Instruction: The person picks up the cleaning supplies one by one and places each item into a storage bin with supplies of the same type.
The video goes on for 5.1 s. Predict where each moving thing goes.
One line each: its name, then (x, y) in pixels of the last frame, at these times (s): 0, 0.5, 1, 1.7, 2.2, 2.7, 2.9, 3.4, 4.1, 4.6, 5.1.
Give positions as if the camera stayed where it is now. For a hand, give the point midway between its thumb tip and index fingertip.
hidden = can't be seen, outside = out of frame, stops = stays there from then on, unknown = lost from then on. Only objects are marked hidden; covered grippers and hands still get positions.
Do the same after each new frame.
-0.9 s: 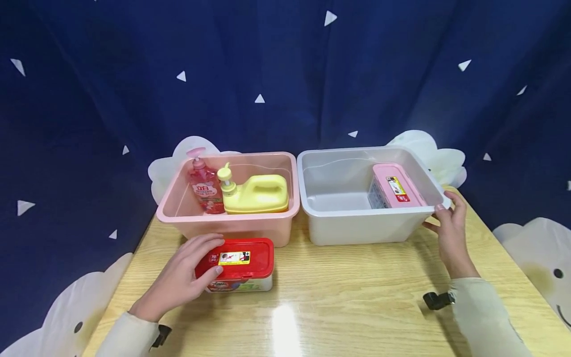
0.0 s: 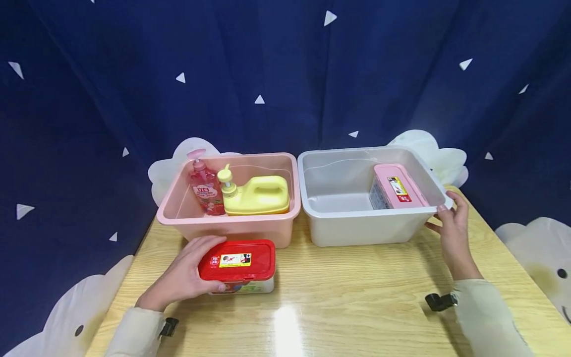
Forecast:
red-lidded laundry pod box: (235, 266) (236, 265) (235, 264) (235, 266) (235, 266) (236, 265) (235, 265) (235, 265) (238, 263) (252, 273) (265, 263)
left hand: (228, 262) (231, 261) (225, 259) (224, 262) (224, 261) (223, 261) (223, 261) (222, 262) (226, 260) (238, 268) (248, 256)

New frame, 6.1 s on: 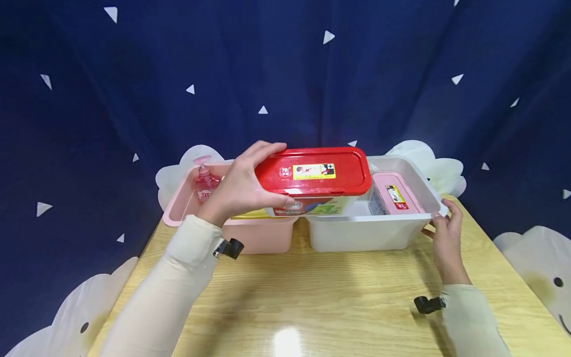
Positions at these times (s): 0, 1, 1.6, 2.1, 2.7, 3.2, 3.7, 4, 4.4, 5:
red-lidded laundry pod box: (313, 180) (346, 164) (356, 167) (359, 177) (358, 186) (360, 192) (360, 195) (361, 197) (363, 197) (352, 210)
left hand: (294, 173) (327, 151) (339, 156) (345, 164) (344, 175) (347, 183) (347, 189) stops

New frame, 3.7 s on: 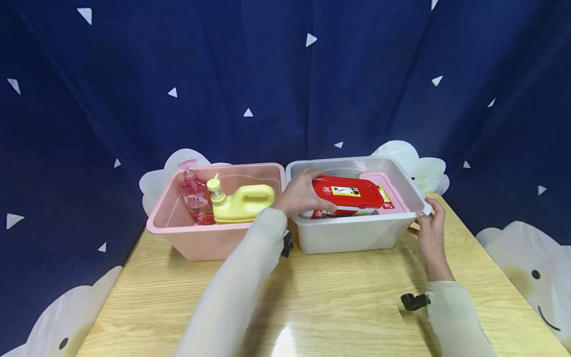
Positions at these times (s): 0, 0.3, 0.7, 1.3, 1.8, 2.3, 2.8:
red-lidded laundry pod box: (346, 196) (346, 198) (349, 197) (338, 211) stops
left hand: (333, 190) (334, 191) (335, 190) (337, 191) (338, 185) (334, 198) (306, 264)

